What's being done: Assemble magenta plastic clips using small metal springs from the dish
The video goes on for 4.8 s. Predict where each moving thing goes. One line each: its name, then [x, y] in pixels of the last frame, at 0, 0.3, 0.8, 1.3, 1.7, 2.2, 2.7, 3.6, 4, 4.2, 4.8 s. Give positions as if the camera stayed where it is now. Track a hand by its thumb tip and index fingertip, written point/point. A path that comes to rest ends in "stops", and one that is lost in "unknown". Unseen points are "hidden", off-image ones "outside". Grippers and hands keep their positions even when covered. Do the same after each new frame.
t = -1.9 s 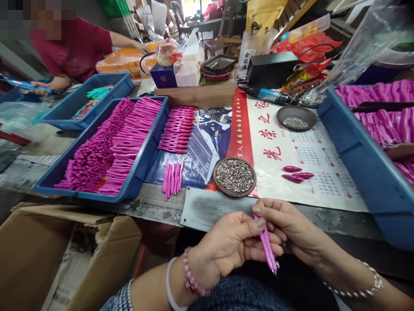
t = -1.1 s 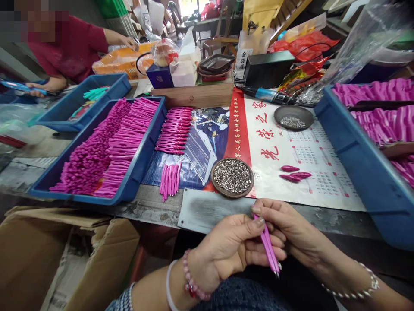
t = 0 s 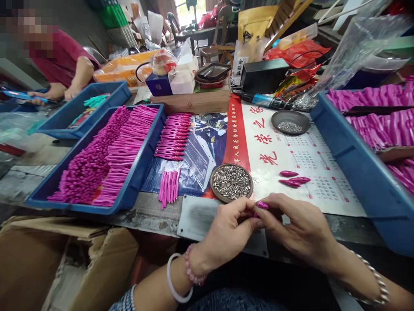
magenta two-legged plastic clip body: [262, 206] [266, 208] [265, 208] [267, 205] [275, 239] [269, 258] [262, 260] [264, 259] [264, 260] [266, 260] [262, 262]
magenta tapered plastic clip head: [289, 174] [289, 174] [289, 174] [289, 174] [289, 174] [289, 174] [287, 172] [287, 237] [280, 232] [275, 231] [270, 231]
left hand: [269, 220]/[268, 216] [270, 219]/[273, 218] [270, 220]/[270, 220] [280, 219]/[269, 217] [284, 216]/[277, 225] [263, 212]/[286, 238] [258, 231]/[280, 258] [260, 234]/[276, 258] stops
right hand: [257, 207]/[259, 213] [262, 209]/[265, 217] [263, 211]/[264, 217] [263, 207]/[265, 214] [265, 205]/[276, 216] [269, 219]/[277, 236] [292, 172]/[291, 169] [279, 242]/[277, 242] [278, 231]/[277, 231] [273, 212]/[265, 226] [270, 214]/[261, 225]

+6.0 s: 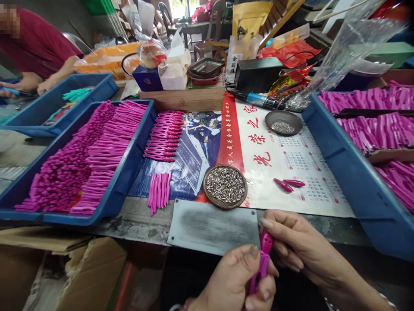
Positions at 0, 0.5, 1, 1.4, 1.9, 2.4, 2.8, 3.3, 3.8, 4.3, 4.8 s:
magenta two-legged plastic clip body: [260, 272] [261, 274] [259, 277] [255, 278] [249, 266] [237, 253] [232, 254] [230, 246] [214, 242] [219, 241] [226, 241]
magenta tapered plastic clip head: [266, 241] [267, 242] [263, 258] [261, 255] [255, 249] [240, 236] [233, 238] [231, 230] [215, 219] [219, 220] [228, 219]
left hand: [255, 245]/[270, 269] [257, 246]/[270, 270] [257, 247]/[269, 269] [255, 244]/[268, 261] [246, 237]/[258, 253] [236, 233]/[245, 248] [228, 231]/[240, 244] [224, 226]/[239, 234] [210, 219]/[226, 223] [212, 220]/[229, 226] [223, 219]/[233, 228]
right hand: [260, 219]/[274, 241] [262, 218]/[276, 242] [249, 239]/[267, 257] [251, 229]/[266, 254] [243, 218]/[256, 241] [229, 206]/[242, 226] [223, 206]/[239, 226] [218, 201]/[235, 220] [228, 187]/[225, 188] [225, 180]/[226, 185] [242, 233]/[242, 243]

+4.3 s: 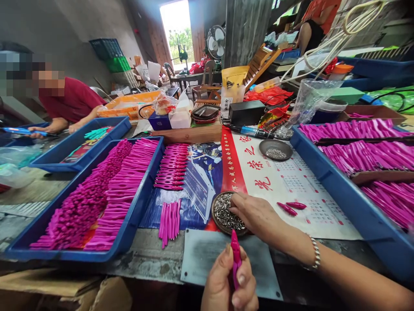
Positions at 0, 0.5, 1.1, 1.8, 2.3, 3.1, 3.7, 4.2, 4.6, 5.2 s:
magenta two-legged plastic clip body: [236, 270] [243, 271] [254, 286] [261, 291] [261, 294] [252, 296] [245, 289] [245, 278] [249, 281] [248, 285]
magenta tapered plastic clip head: [235, 244] [242, 245] [253, 257] [259, 261] [260, 262] [252, 266] [245, 261] [243, 252] [247, 253] [246, 255]
small metal spring pin: hidden [254, 254] [259, 267] [266, 272] [263, 272] hidden hidden hidden hidden hidden
left hand: [227, 247]/[244, 253] [237, 246]/[248, 256] [246, 256]/[259, 275] [251, 259]/[263, 284] [253, 265]/[264, 282] [244, 267]/[260, 281] [238, 262]/[255, 273] [237, 250]/[255, 282] [242, 252]/[256, 290] [239, 252]/[256, 295]
right hand: [233, 206]/[235, 211] [257, 258]/[259, 270] [261, 270]/[260, 283] [270, 277]/[270, 285] [267, 276]/[267, 284] [242, 216]/[239, 216] [235, 206]/[236, 212] [255, 241]/[261, 254] [253, 249]/[261, 266] [254, 252]/[260, 267]

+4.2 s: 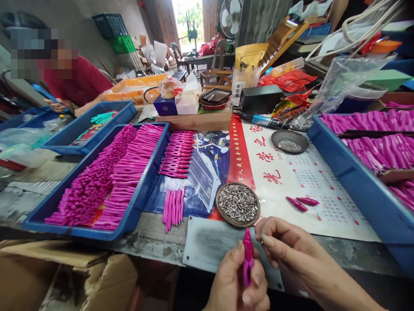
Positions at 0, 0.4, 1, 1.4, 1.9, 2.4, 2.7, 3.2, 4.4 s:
magenta two-legged plastic clip body: [248, 269] [252, 272] [250, 275] [249, 273] [252, 275] [252, 272] [253, 273] [255, 274] [268, 294]
magenta tapered plastic clip head: [248, 243] [251, 245] [250, 246] [248, 245] [252, 246] [252, 245] [253, 245] [254, 245] [273, 266]
left hand: [241, 241]/[258, 272] [246, 244]/[258, 280] [244, 243]/[258, 285] [242, 242]/[255, 274] [245, 244]/[260, 283] [249, 237]/[258, 279] [247, 242]/[258, 276] [247, 242]/[259, 274] [264, 263]/[277, 271]
right hand: [262, 234]/[266, 247] [259, 242]/[266, 259] [259, 244]/[265, 259] [254, 242]/[258, 255] [260, 250]/[263, 259] [262, 246]/[267, 258] [261, 245]/[266, 259] [263, 250]/[262, 256] [270, 276]/[266, 266]

